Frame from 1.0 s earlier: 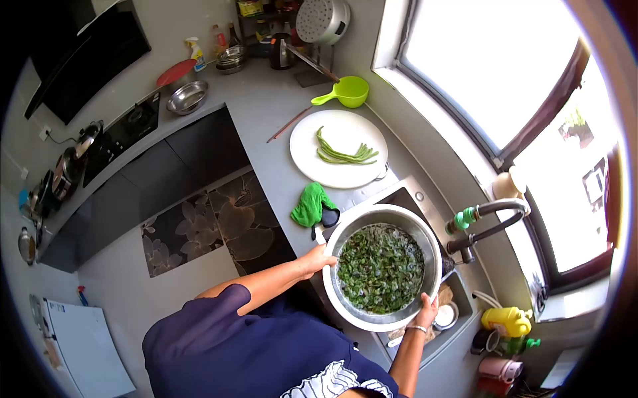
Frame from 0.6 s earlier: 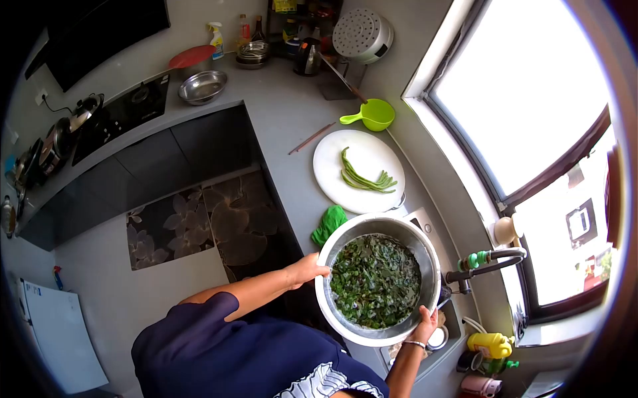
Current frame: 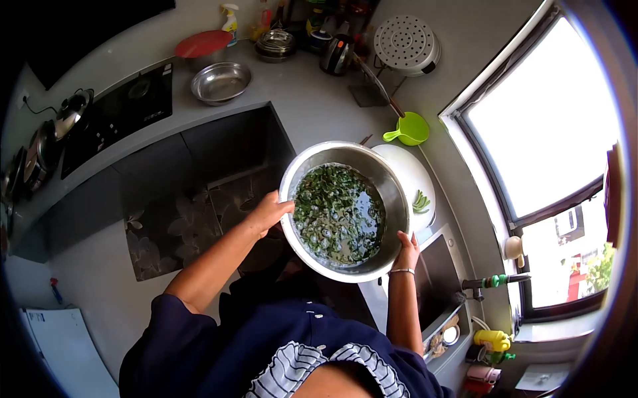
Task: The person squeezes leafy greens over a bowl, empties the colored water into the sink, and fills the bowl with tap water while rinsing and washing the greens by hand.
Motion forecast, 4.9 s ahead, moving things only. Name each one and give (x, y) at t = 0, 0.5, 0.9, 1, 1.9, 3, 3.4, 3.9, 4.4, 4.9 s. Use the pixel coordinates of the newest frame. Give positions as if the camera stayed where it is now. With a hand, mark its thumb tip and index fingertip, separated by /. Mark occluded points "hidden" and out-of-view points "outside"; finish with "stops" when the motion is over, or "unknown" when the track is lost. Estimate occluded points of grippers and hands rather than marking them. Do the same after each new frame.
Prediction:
large steel bowl: (345, 211) (319, 135) (320, 115) (320, 114) (325, 112) stops
clump of leafy greens: (338, 214) (320, 132) (321, 113) (321, 111) (323, 109) (321, 105) (322, 110) (320, 111) (324, 115) (335, 87)
left hand: (294, 206)/(295, 200) (272, 129)/(274, 125) (284, 100)/(286, 100) (286, 98)/(287, 99) (321, 108)/(333, 97) (306, 105)/(318, 107) (337, 97)/(343, 95) (309, 109)/(320, 109) (320, 108)/(325, 105) (333, 79)/(342, 89)
right hand: (399, 231)/(403, 222) (366, 146)/(367, 141) (358, 131)/(361, 130) (359, 130)/(362, 130) (318, 114)/(330, 99) (330, 112)/(325, 105) (342, 101)/(344, 94) (322, 116)/(325, 111) (323, 122)/(331, 119) (325, 93)/(329, 83)

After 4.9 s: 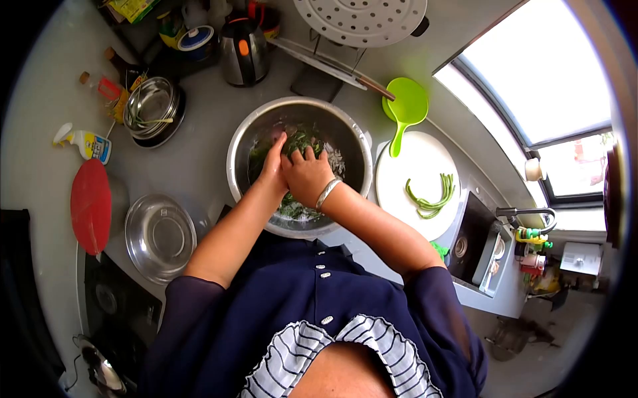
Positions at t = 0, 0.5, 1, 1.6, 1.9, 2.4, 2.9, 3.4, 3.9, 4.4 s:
clump of leafy greens: (301, 149) (298, 153) (295, 152) (293, 159) (296, 165) (324, 146) (296, 158) (308, 157) (306, 154) (278, 152)
left hand: (283, 129)/(305, 131) (284, 130)/(303, 129) (274, 135)/(299, 134) (285, 147)/(299, 146) (286, 151)/(300, 150) (283, 129)/(293, 137) (290, 133)/(308, 131) (291, 134)/(304, 128) (291, 130)/(295, 123) (265, 129)/(282, 126)
right hand: (297, 174)/(288, 150) (336, 131)/(327, 135) (288, 152)/(291, 139) (297, 161)/(296, 144) (299, 161)/(299, 146) (334, 126)/(316, 126) (290, 135)/(288, 120) (328, 138)/(309, 135) (313, 134)/(307, 128) (308, 119)/(308, 108)

